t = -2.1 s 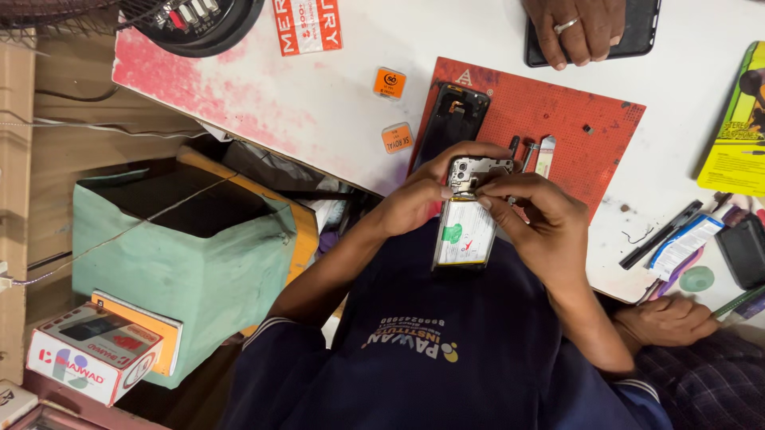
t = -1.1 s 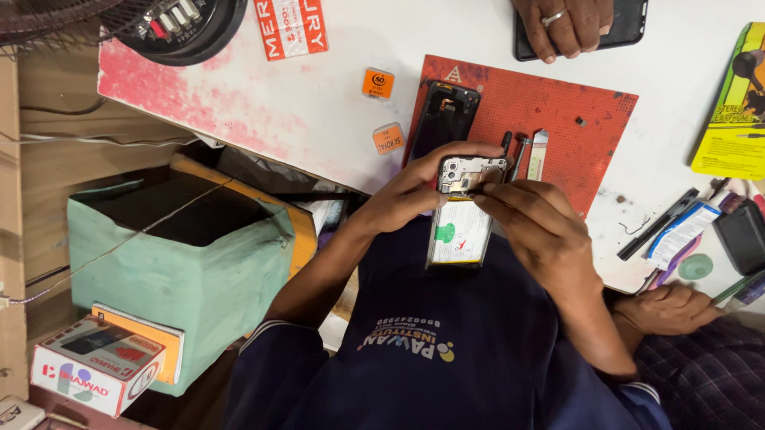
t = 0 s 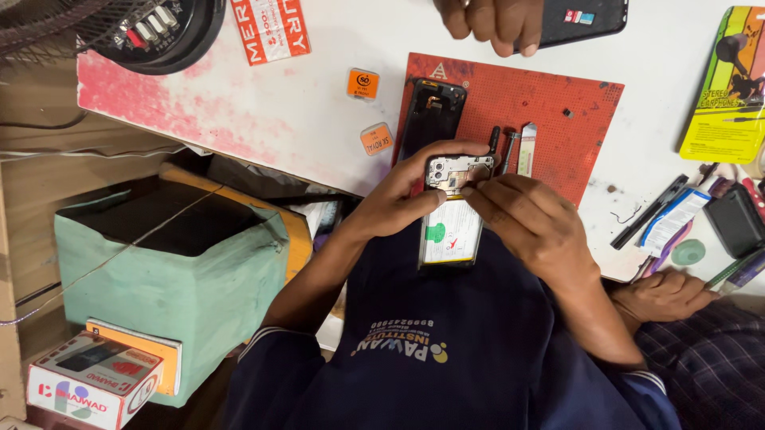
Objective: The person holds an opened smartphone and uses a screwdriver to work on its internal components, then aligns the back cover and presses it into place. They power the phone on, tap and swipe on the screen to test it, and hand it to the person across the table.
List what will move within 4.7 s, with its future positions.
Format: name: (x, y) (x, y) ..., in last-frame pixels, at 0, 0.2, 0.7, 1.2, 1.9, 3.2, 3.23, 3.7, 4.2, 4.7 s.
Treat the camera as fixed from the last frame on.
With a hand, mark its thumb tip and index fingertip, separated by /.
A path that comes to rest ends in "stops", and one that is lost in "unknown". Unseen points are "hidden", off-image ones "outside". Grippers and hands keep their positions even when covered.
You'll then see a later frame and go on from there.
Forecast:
opened smartphone with exposed battery: (454, 211) (461, 223) (473, 233) (484, 240) (484, 242) (384, 282) (381, 283) (399, 262) (412, 255) (401, 255)
precision screwdriver: (508, 153) (508, 153) (508, 153) (508, 153) (508, 153) (508, 153) (510, 195) (543, 244) (479, 261) (453, 262)
left hand: (439, 201)/(477, 148) (444, 213)/(481, 163) (459, 224)/(495, 178) (469, 231)/(509, 189) (488, 222)/(511, 190) (387, 265)/(391, 237) (382, 264)/(385, 236) (401, 248)/(407, 215) (415, 240)/(422, 205) (401, 237)/(411, 202)
right hand: (489, 212)/(469, 190) (489, 218)/(481, 201) (509, 213)/(523, 197) (511, 223)/(531, 206) (526, 217)/(536, 204) (496, 226)/(513, 213) (492, 225)/(507, 211) (488, 242)/(498, 233) (438, 246)/(437, 232) (423, 245)/(420, 233)

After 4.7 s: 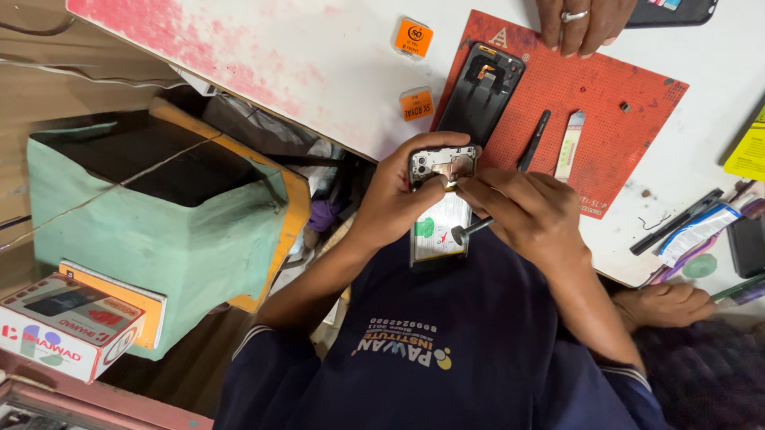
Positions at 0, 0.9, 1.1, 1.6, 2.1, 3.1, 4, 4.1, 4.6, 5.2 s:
opened smartphone with exposed battery: (441, 207) (447, 206) (457, 196) (490, 185) (495, 186) (501, 179) (490, 166) (498, 152) (499, 120) (522, 154)
precision screwdriver: (480, 225) (477, 215) (488, 213) (532, 212) (526, 218) (570, 192) (593, 72) (589, 57) (577, 43) (621, 147)
left hand: (443, 184)/(463, 141) (455, 191)/(478, 133) (463, 183)/(489, 120) (491, 174)/(523, 114) (498, 176)/(531, 116) (499, 162)/(533, 105) (484, 143)/(481, 80) (492, 125)/(485, 63) (491, 97)/(492, 49) (518, 127)/(524, 75)
right hand: (469, 196)/(470, 181) (472, 192)/(477, 173) (487, 184)/(493, 164) (527, 174)/(537, 157) (529, 170)/(544, 161) (566, 160)/(573, 150) (609, 60)/(681, 36) (608, 37)/(683, 11) (592, 11)/outside (648, 120)/(761, 124)

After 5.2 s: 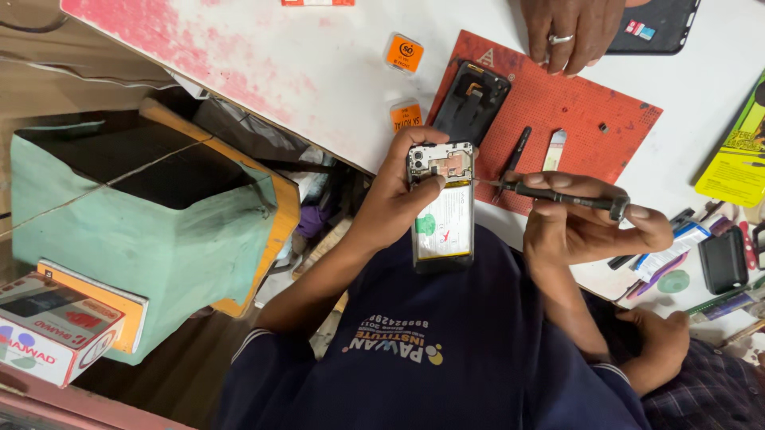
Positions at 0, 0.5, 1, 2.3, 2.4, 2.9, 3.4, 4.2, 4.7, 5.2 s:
opened smartphone with exposed battery: (442, 208) (444, 211) (444, 212) (451, 220) (451, 219) (449, 224) (451, 214) (411, 205) (409, 203) (453, 237)
precision screwdriver: (553, 196) (556, 195) (554, 194) (531, 218) (530, 220) (533, 223) (546, 205) (499, 131) (526, 133) (530, 177)
left hand: (441, 183)/(443, 140) (442, 186)/(444, 143) (443, 188)/(446, 145) (450, 199)/(454, 152) (450, 198)/(454, 152) (449, 201)/(455, 156) (451, 191)/(456, 143) (403, 184)/(398, 138) (383, 172)/(398, 133) (427, 174)/(470, 159)
right hand: (547, 188)/(629, 204) (552, 186)/(625, 200) (551, 183)/(626, 197) (539, 237)/(601, 244) (546, 233)/(603, 239) (544, 230)/(609, 241) (525, 208)/(600, 213) (487, 135)/(537, 118) (517, 131)/(583, 122) (519, 176)/(591, 167)

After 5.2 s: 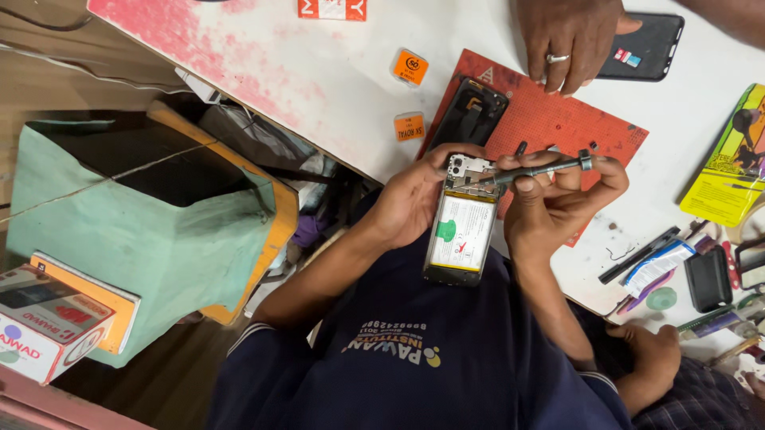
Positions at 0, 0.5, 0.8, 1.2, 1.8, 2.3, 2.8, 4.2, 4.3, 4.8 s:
opened smartphone with exposed battery: (463, 222) (455, 223) (453, 219) (459, 214) (470, 203) (471, 199) (478, 192) (441, 221) (431, 222) (423, 218)
precision screwdriver: (532, 171) (517, 170) (526, 163) (535, 159) (557, 146) (570, 170) (577, 179) (485, 229) (471, 228) (447, 207)
left hand: (442, 165)/(480, 154) (434, 174)/(472, 152) (436, 166)/(465, 140) (456, 168)/(464, 167) (465, 152)/(469, 158) (471, 146)/(473, 154) (453, 115)/(497, 106) (411, 149)/(468, 143) (402, 149)/(459, 148) (385, 146)/(432, 146)
right hand: (522, 169)/(583, 162) (507, 168)/(565, 162) (525, 163)/(578, 153) (546, 155)/(599, 152) (564, 143)/(625, 145) (562, 159)/(658, 181) (552, 169)/(667, 199) (489, 243)/(544, 249) (469, 249)/(532, 256) (445, 226)/(498, 225)

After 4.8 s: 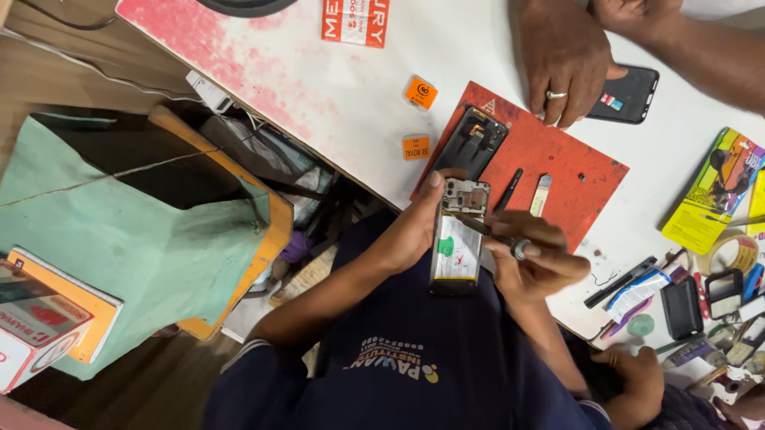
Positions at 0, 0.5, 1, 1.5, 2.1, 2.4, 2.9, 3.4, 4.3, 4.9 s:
opened smartphone with exposed battery: (459, 239) (453, 223) (436, 204) (424, 209) (425, 208) (427, 209) (428, 208) (431, 215) (427, 187) (438, 184)
precision screwdriver: (489, 232) (482, 213) (510, 143) (462, 120) (457, 121) (459, 121) (461, 129) (595, 169) (600, 237) (618, 231)
left hand: (432, 175)/(469, 178) (423, 166)/(453, 164) (433, 179)/(429, 146) (419, 201)/(414, 153) (419, 198)/(418, 151) (421, 199)/(419, 151) (421, 200)/(419, 151) (426, 200)/(431, 149) (392, 151)/(440, 149) (402, 145)/(449, 144)
right hand: (485, 247)/(534, 249) (483, 225)/(520, 221) (506, 168)/(514, 161) (452, 162)/(458, 141) (452, 170)/(455, 148) (452, 170)/(457, 149) (455, 171)/(461, 154) (591, 183)/(602, 172) (617, 210)/(619, 209) (636, 214)/(645, 214)

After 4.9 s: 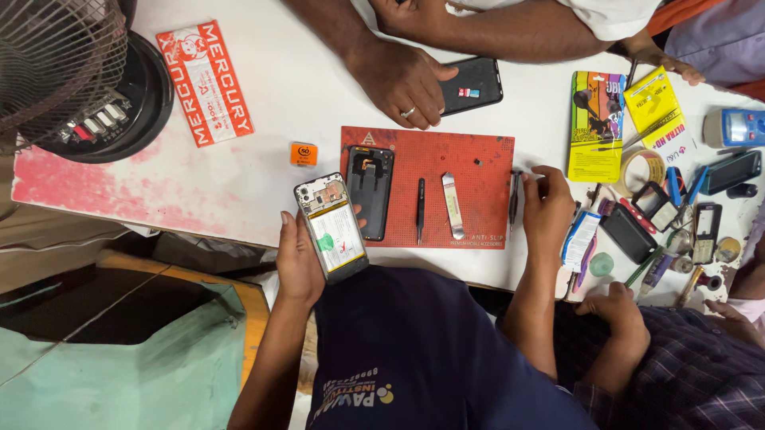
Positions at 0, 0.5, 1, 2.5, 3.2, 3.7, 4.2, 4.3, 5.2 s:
opened smartphone with exposed battery: (333, 228) (326, 229) (318, 234) (365, 225) (366, 228) (372, 228) (373, 230) (364, 220) (351, 206)
black phone panel with flex cable: (368, 192) (368, 192) (368, 192) (394, 208) (391, 215) (382, 226) (380, 226) (371, 216) (354, 202)
left hand: (280, 212)/(331, 190) (274, 215)/(325, 194) (271, 220)/(320, 199) (361, 217)/(343, 179) (367, 215)/(352, 178) (371, 221)/(353, 179) (371, 217)/(353, 179) (360, 208)/(340, 175) (323, 189)/(305, 171)
right hand: (528, 175)/(536, 172) (483, 177)/(483, 169) (388, 190)/(395, 169) (441, 195)/(402, 176) (406, 223)/(397, 183) (387, 238)/(382, 198) (386, 239)/(380, 202) (384, 244)/(377, 207) (388, 241)/(392, 217)

